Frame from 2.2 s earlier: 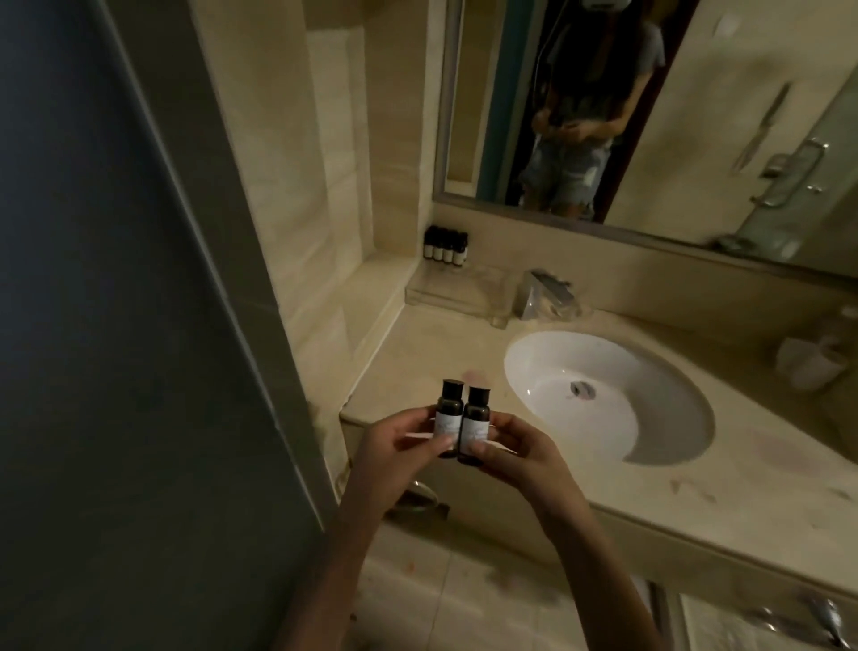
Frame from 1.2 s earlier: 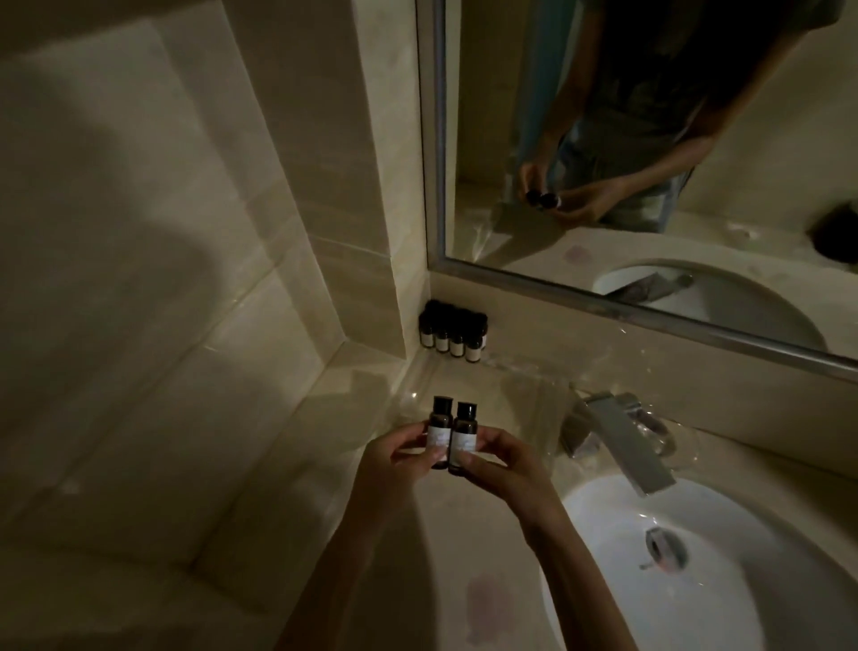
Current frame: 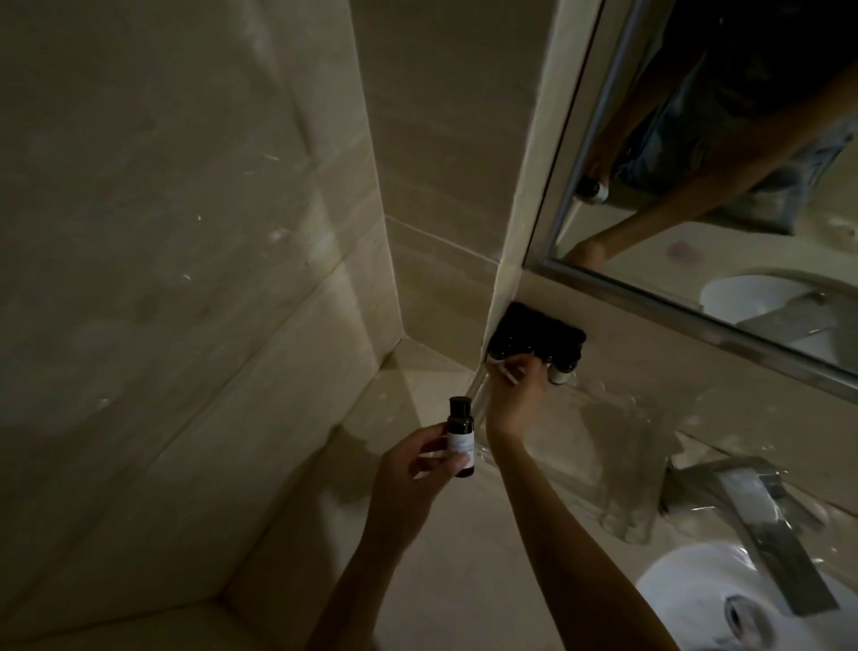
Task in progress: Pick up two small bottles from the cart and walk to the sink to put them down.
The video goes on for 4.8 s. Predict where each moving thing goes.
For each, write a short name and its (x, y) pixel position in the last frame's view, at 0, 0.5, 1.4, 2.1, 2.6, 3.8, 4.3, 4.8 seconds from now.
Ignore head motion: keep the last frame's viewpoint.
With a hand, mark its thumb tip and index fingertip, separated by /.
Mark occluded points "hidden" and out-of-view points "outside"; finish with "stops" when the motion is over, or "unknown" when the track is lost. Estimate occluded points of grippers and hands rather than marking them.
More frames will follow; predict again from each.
small dark bottle with white label: (460, 436) (479, 429) (524, 377) (515, 364) (506, 361) (506, 361) hidden hidden
left hand: (461, 456)/(456, 427) (484, 449)/(483, 423) (485, 477)/(481, 456) (480, 466)/(483, 448) (506, 483)/(503, 463) outside unknown
right hand: (496, 365)/(508, 366) (506, 424)/(502, 405) (518, 385)/(535, 368) (516, 372)/(529, 370) (549, 425)/(552, 426) outside unknown

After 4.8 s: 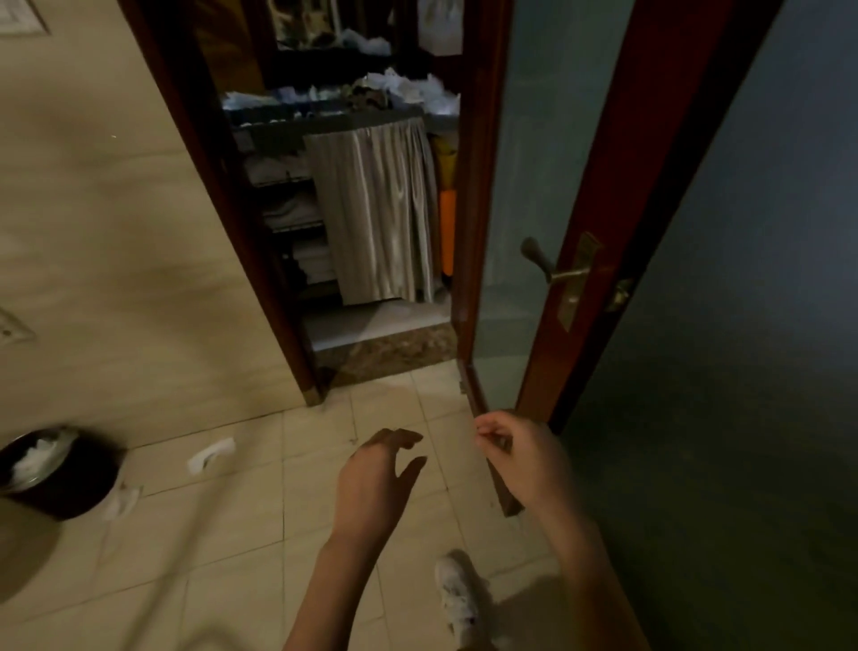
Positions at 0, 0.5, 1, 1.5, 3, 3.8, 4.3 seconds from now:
left hand: (426, 455)/(424, 432) (442, 305)/(433, 295) (429, 297)/(426, 286) (397, 244)/(393, 240) (328, 147)/(327, 143) (291, 108)/(289, 102) (293, 108)/(293, 102)
right hand: (471, 440)/(469, 425) (465, 277)/(465, 268) (441, 291)/(438, 284) (412, 239)/(409, 235) (335, 145)/(332, 143) (310, 112)/(310, 107) (306, 116)/(310, 107)

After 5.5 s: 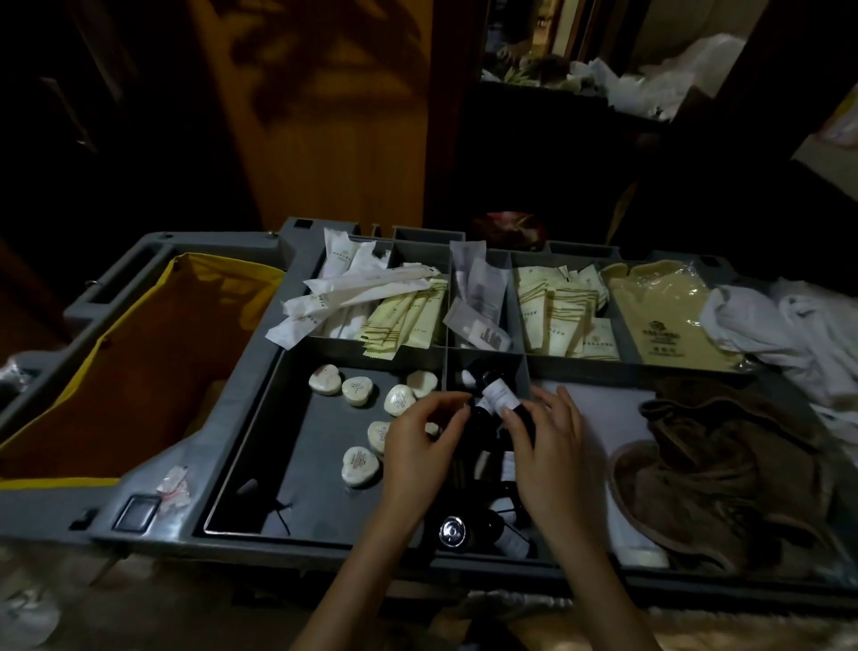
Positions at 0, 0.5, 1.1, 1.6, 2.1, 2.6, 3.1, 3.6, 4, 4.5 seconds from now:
small dark bottle with white label: (504, 403) (446, 384) (417, 384) (422, 390) (424, 390) (426, 389) (427, 392) (437, 390) (462, 390) outside
small dark bottle with white label: (477, 377) (477, 377) (476, 379) (473, 383) (469, 382) (476, 375) (462, 378) (461, 377) (487, 386) outside
left hand: (464, 409)/(471, 394) (449, 392)/(450, 382) (424, 385)/(419, 380) (430, 389)/(427, 384) (431, 388)/(422, 381) (434, 390)/(430, 386) (435, 392)/(436, 387) (445, 401)/(439, 383) (467, 410)/(463, 388) outside
right hand: (506, 409)/(510, 404) (457, 412)/(457, 391) (479, 387)/(485, 361) (477, 388)/(481, 368) (462, 387)/(464, 362) (464, 354)/(463, 364) (467, 362)/(439, 372) (462, 374)/(444, 368) (487, 381)/(468, 378) outside

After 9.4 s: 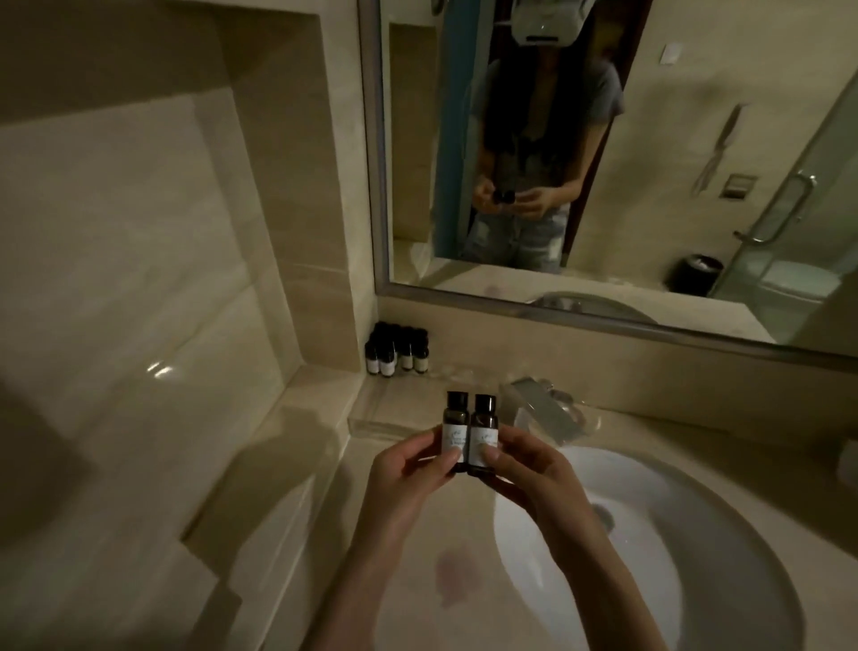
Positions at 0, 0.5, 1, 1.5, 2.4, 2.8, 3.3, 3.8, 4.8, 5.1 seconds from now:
small dark bottle with white label: (454, 432) (381, 386) (383, 391) (391, 398) (413, 375) (421, 379) (418, 360) (415, 362) (412, 370) (412, 370)
small dark bottle with white label: (483, 435) (414, 362) (402, 361) stops
left hand: (455, 451)/(456, 426) (384, 404)/(382, 390) (388, 406)/(383, 393) (397, 409)/(392, 401) (415, 389)/(414, 378) (416, 393)/(416, 379) (398, 400)/(397, 385) (399, 397)/(396, 382) (408, 452)/(409, 434) (423, 535)/(423, 515)
right hand: (486, 454)/(475, 432) (415, 369)/(410, 370) (401, 374)/(407, 359) (409, 376)/(428, 358) (424, 382)/(416, 378) (419, 389)/(420, 381) (414, 371)/(424, 364) (413, 373)/(426, 357) (461, 439)/(462, 427) (480, 513)/(479, 492)

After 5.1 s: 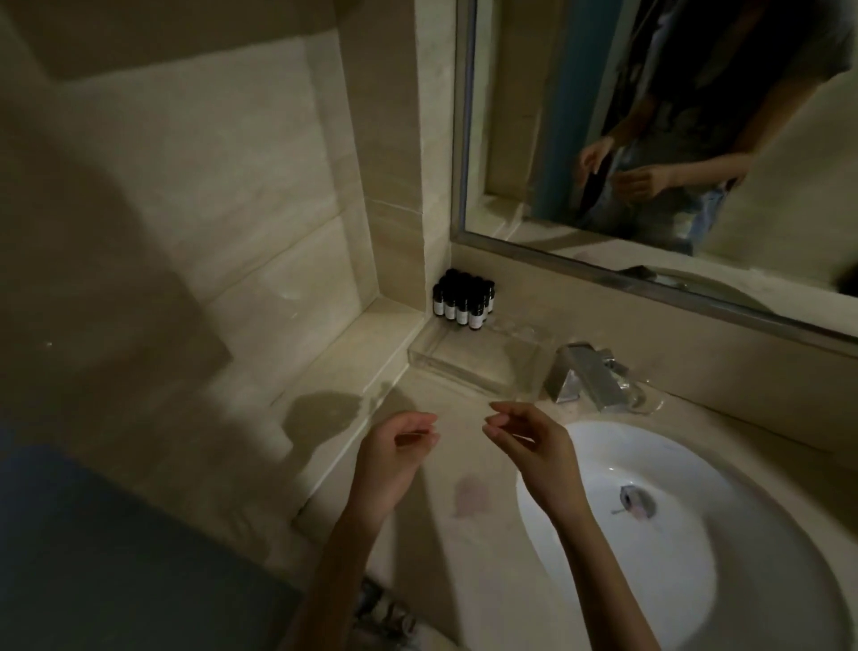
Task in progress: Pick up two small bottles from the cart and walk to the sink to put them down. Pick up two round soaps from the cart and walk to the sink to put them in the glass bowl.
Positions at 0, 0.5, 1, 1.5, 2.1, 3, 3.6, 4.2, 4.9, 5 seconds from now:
left hand: (435, 435)/(438, 418) (422, 583)/(425, 568) outside unknown
right hand: (486, 429)/(489, 411) (465, 586)/(463, 562) outside unknown

